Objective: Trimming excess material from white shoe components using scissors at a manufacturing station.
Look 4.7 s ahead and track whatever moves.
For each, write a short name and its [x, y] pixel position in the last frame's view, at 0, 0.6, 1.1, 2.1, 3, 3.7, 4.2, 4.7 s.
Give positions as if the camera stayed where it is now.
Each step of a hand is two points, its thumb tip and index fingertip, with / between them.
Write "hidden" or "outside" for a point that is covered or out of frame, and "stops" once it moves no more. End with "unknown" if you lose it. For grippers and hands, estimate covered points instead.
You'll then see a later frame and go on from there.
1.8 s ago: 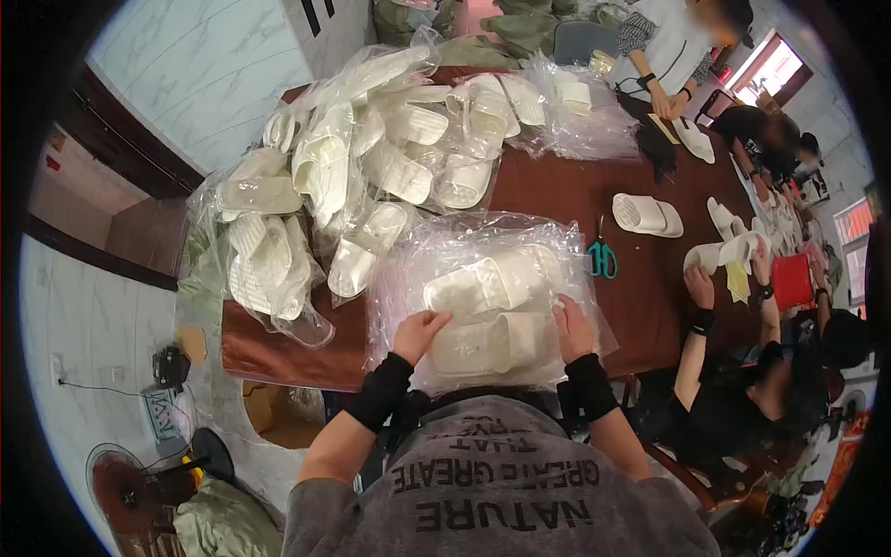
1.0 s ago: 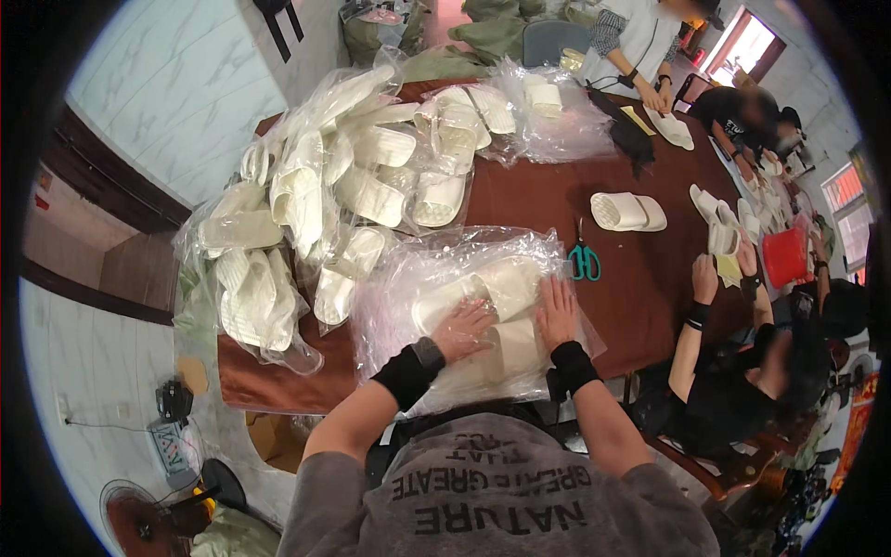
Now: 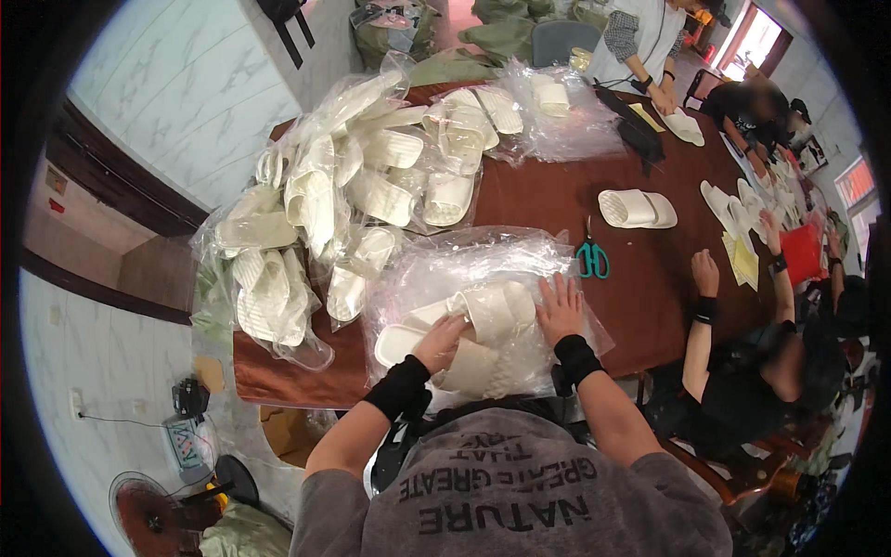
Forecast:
teal-handled scissors: [592, 255] [592, 255] [592, 255] [594, 283] [577, 302] [491, 340] [564, 283] [561, 279]
pair of white slippers: [466, 338] [345, 367] [489, 301] [485, 304] [484, 308] [485, 302] [478, 314] [478, 314]
left hand: [469, 343]/[477, 326] [326, 364]/[334, 359] [480, 308]/[479, 295] [475, 304]/[460, 295] [473, 328]/[481, 311] [464, 316]/[460, 312] [354, 344]/[356, 343] [252, 481]/[253, 478]
right hand: [539, 308]/[544, 280] [532, 306]/[538, 279] [534, 315]/[541, 283] [595, 299]/[600, 274] [580, 312]/[575, 282] [505, 324]/[486, 339] [570, 289]/[575, 259] [560, 268]/[555, 252]

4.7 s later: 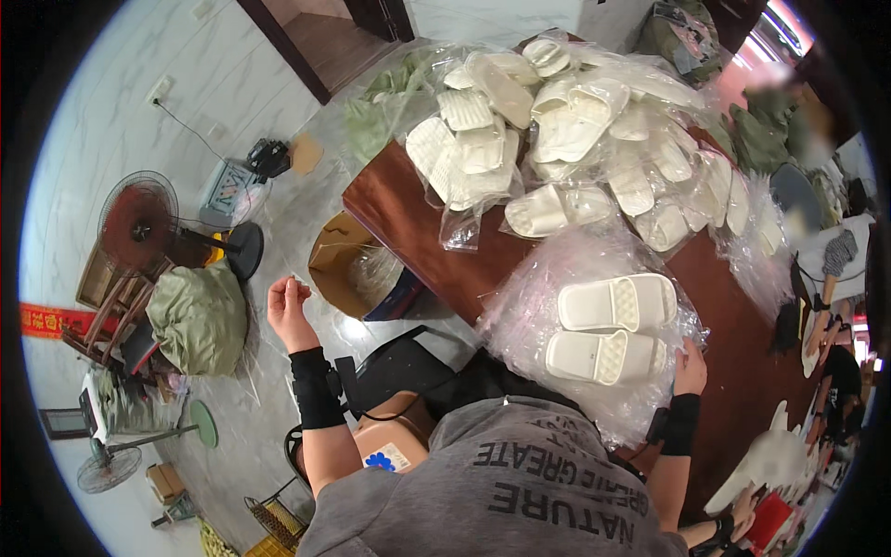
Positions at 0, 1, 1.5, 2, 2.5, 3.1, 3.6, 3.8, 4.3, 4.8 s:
pair of white slippers: [611, 329] [617, 330] [613, 312] [671, 324] [832, 366] stops
pair of white slippers: [471, 141] [471, 141] [471, 141] [471, 141] [471, 141] [566, 186] [619, 335] [619, 335] [614, 326] [616, 339]
clear plastic bag: [469, 157] [469, 157] [469, 157] [469, 157] [469, 157] [550, 191] [614, 328] [614, 328] [608, 322] [612, 334]
left hand: [290, 282]/[292, 280] [546, 335]/[567, 312] [546, 334]/[567, 314] [554, 337]/[575, 313] [547, 317]/[570, 287] [532, 137]/[549, 126] [530, 302]/[561, 271] [560, 303]/[583, 276] [622, 290]/[618, 280] [542, 368]/[559, 360]
right hand: [679, 353]/[686, 339] [614, 381]/[624, 377] [599, 315]/[605, 325] [700, 328]/[705, 336] [613, 384]/[623, 360] [618, 358]/[628, 341] [666, 379]/[657, 366] [658, 370]/[650, 361] [634, 380]/[647, 360] [663, 390]/[668, 384]

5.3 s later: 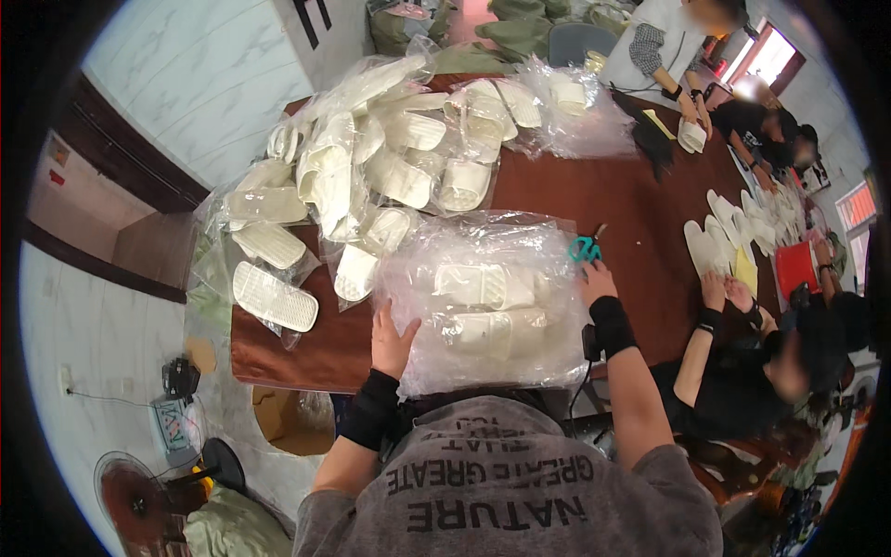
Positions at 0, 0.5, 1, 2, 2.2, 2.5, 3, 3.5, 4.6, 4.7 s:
pair of white slippers: [491, 309] [495, 311] [504, 302] [339, 306] [504, 291] [490, 303] [486, 303] [646, 238] hidden hidden
left hand: [414, 322]/[388, 299] [403, 336]/[397, 319] [448, 339]/[454, 318] [332, 318]/[327, 298] [496, 327]/[512, 302] [487, 314]/[489, 291] [435, 317]/[429, 294] [439, 322]/[428, 301] [454, 318]/[443, 300] [453, 320]/[442, 304]
right hand: [582, 274]/[587, 264] [556, 292]/[560, 292] [574, 282]/[578, 275] [573, 288]/[577, 288] [570, 288]/[575, 289] [567, 286]/[573, 287] [507, 317]/[486, 316] [653, 241]/[653, 242] [411, 209]/[400, 214] [441, 207]/[432, 215]

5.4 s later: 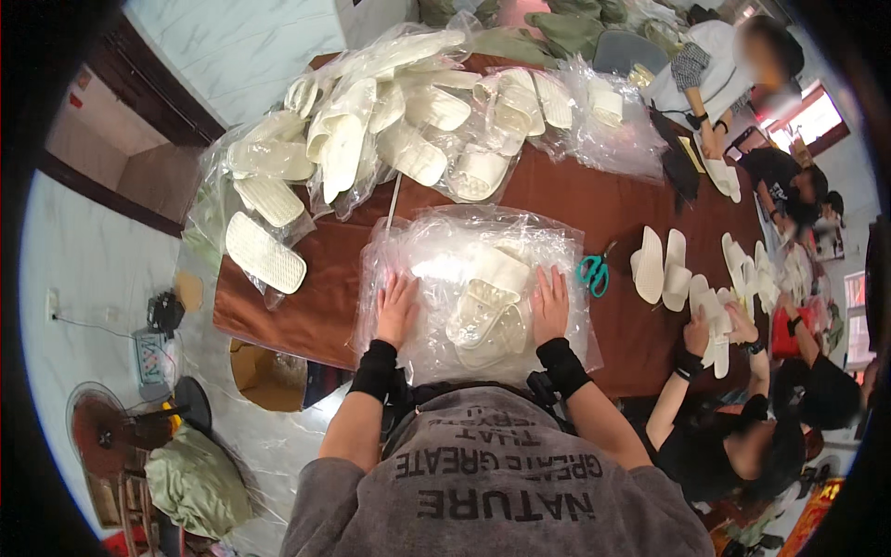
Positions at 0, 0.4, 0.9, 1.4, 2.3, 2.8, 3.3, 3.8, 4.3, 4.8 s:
pair of white slippers: [490, 304] [488, 301] [506, 305] [501, 307] [497, 304] [428, 312] [303, 273] [470, 235] [437, 285] [461, 283]
left hand: [410, 303]/[409, 283] [433, 313]/[429, 300] [379, 297]/[387, 283] [452, 320]/[450, 303] [470, 338]/[458, 320] [375, 307]/[378, 294] [259, 316]/[253, 295] [330, 304]/[320, 264] [389, 298]/[384, 289] [415, 297]/[409, 289]
right hand: [534, 293]/[538, 269] [531, 294]/[539, 270] [564, 287]/[563, 285] [559, 286]/[550, 292] [552, 290]/[556, 293] [565, 301]/[569, 308] [567, 302]/[561, 310] [554, 302]/[560, 303] [542, 300]/[544, 301] [541, 295]/[543, 277]

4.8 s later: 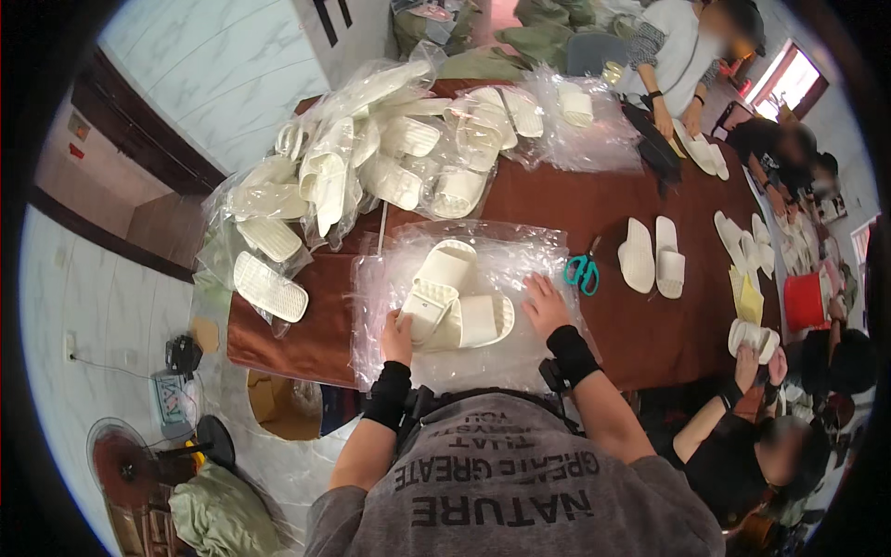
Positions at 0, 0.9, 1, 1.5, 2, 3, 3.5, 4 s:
teal-handled scissors: [583, 270] [591, 313] [590, 309] [588, 330] [608, 358] [457, 339] [596, 308] [611, 335]
left hand: [408, 317]/[402, 310] [431, 335]/[431, 328] [437, 330]/[438, 322] [431, 330]/[431, 325] [432, 316]/[432, 313] [432, 314]/[433, 314] [247, 340]/[250, 337] [332, 321]/[328, 306]
right hand: [530, 300]/[529, 281] [595, 320]/[599, 300] [593, 318]/[597, 298] [590, 344]/[592, 323] [601, 372]/[618, 348] [457, 327]/[449, 337] [591, 308]/[603, 288] [479, 322]/[469, 311]

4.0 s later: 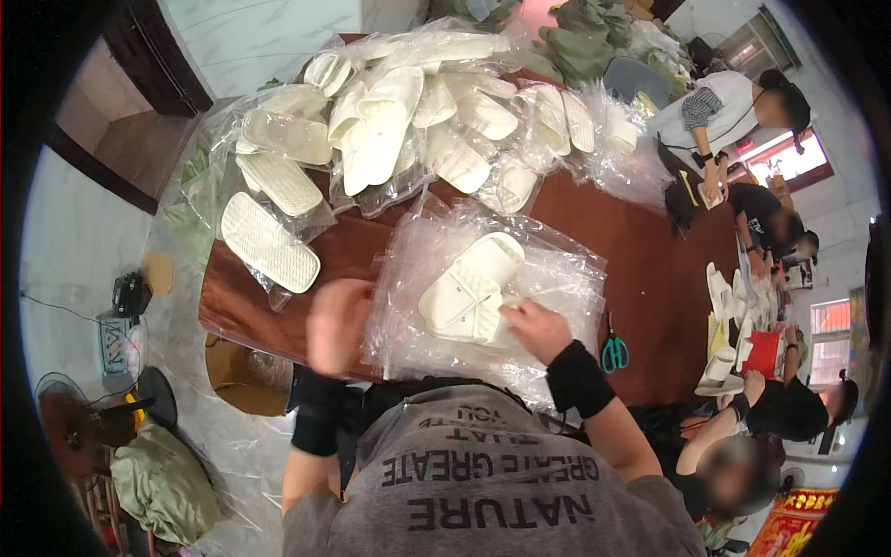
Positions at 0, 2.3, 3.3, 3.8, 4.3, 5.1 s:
pair of white slippers: [473, 292] [683, 312] [683, 312] [683, 312] hidden hidden
bagged pair of white slippers: [273, 223] [300, 203] [516, 302] stops
left hand: [363, 305]/[363, 287] [280, 222]/[284, 220] [390, 321]/[391, 319] [334, 461]/[338, 456] [340, 462]/[344, 451] [405, 423]/[403, 416]
right hand: [518, 328]/[510, 315] [564, 328]/[564, 323] [607, 345]/[603, 342] [522, 495]/[519, 494] [526, 488]/[525, 471] [692, 376]/[702, 363]

